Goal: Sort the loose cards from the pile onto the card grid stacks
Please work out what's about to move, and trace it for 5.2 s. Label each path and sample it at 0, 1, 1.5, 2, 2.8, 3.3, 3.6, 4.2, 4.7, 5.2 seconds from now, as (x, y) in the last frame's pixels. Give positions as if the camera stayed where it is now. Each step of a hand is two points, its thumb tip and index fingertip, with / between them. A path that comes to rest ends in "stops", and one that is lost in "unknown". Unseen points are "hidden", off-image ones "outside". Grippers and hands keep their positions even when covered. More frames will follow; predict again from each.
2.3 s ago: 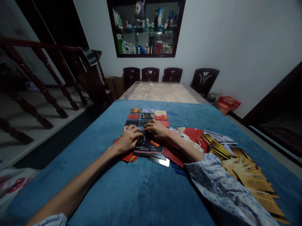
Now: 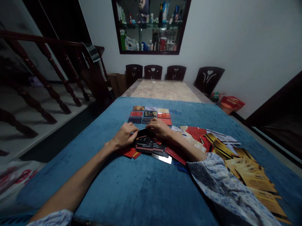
black card with white text: (143, 132) (142, 128) (142, 128) (142, 129) (146, 121) (149, 118) stops
left hand: (137, 132)/(139, 134) (134, 133)/(139, 125) (136, 134)/(138, 123) (135, 133)/(138, 124) (140, 126)/(143, 119) (143, 123)/(146, 118) stops
right hand: (149, 129)/(144, 129) (148, 131)/(142, 123) (147, 133)/(143, 122) (147, 134)/(144, 124) (151, 127)/(150, 118) (154, 124)/(153, 117) (153, 125)/(152, 118) stops

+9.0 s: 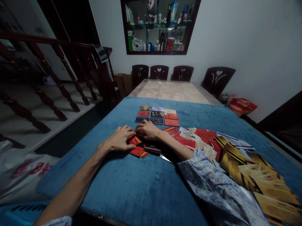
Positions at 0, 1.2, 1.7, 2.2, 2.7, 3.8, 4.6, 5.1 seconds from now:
bright red card with gold stripe: (134, 140) (133, 136) (133, 136) (131, 135) (132, 131) (132, 130) (132, 128) (134, 125)
left hand: (135, 147)/(136, 137) (137, 140)/(130, 137) (134, 139)/(132, 138) (130, 138)/(131, 139) (128, 130)/(131, 131) (125, 134)/(131, 126) (126, 131)/(131, 122) (129, 129)/(133, 122)
right hand: (138, 136)/(134, 133) (137, 136)/(136, 134) (137, 136)/(134, 134) (137, 136)/(133, 134) (137, 128)/(135, 129) (138, 132)/(133, 125) (138, 132)/(133, 122) (141, 127)/(137, 119)

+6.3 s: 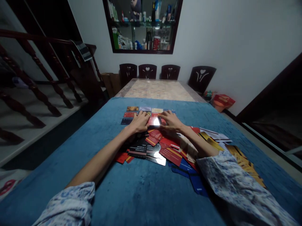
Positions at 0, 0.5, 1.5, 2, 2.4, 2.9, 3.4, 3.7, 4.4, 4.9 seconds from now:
dark red card with gold stripe: (154, 137) (154, 137) (154, 137) (154, 137) (154, 137) (154, 137) (154, 137) (158, 133) (159, 133) (159, 130)
left hand: (148, 125)/(150, 120) (152, 123)/(153, 121) (153, 124)/(155, 122) (154, 124)/(156, 123) (154, 124)/(156, 123) (155, 122)/(156, 123) (155, 130)/(153, 131) (157, 134)/(153, 135) (154, 136)/(150, 139) (152, 130)/(153, 134)
right hand: (159, 126)/(157, 118) (163, 124)/(161, 119) (163, 125)/(161, 120) (163, 124)/(161, 121) (163, 124)/(160, 122) (163, 122)/(161, 121) (161, 126)/(159, 128) (162, 130)/(157, 129) (161, 136)/(161, 134) (160, 129)/(163, 133)

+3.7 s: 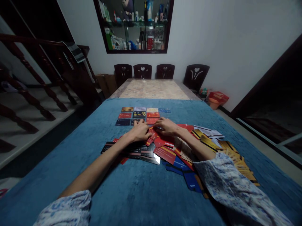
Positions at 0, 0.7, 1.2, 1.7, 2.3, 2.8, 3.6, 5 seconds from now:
dark red card with gold stripe: (152, 133) (153, 133) (152, 130) (151, 128) (152, 126) (154, 122) (151, 127) (149, 125)
left hand: (152, 134)/(148, 135) (148, 136)/(145, 139) (146, 130)/(148, 134) (144, 127)/(147, 129) (143, 126)/(147, 128) (143, 125)/(149, 125) (143, 126)/(146, 127) (143, 128)/(145, 122)
right hand: (156, 130)/(152, 129) (156, 136)/(156, 134) (154, 128)/(157, 133) (158, 129)/(158, 130) (159, 127)/(156, 128) (157, 119)/(155, 119) (158, 126)/(153, 122) (156, 128)/(152, 120)

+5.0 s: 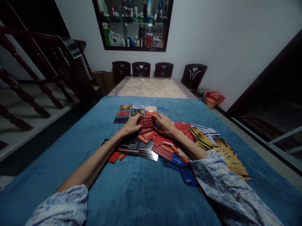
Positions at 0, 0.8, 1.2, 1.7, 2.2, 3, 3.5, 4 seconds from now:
dark red card with gold stripe: (147, 122) (148, 122) (147, 122) (138, 120) (128, 115) (122, 113) stops
left hand: (141, 125)/(144, 120) (141, 127)/(145, 120) (139, 127)/(143, 120) (130, 124)/(134, 118) (122, 119)/(126, 115) (117, 117)/(121, 114) stops
right hand: (154, 126)/(151, 118) (154, 126)/(151, 118) (151, 127)/(150, 119) (143, 125)/(142, 118) (133, 120)/(134, 115) (128, 115)/(128, 113) (128, 115)/(128, 113) (128, 115)/(126, 115)

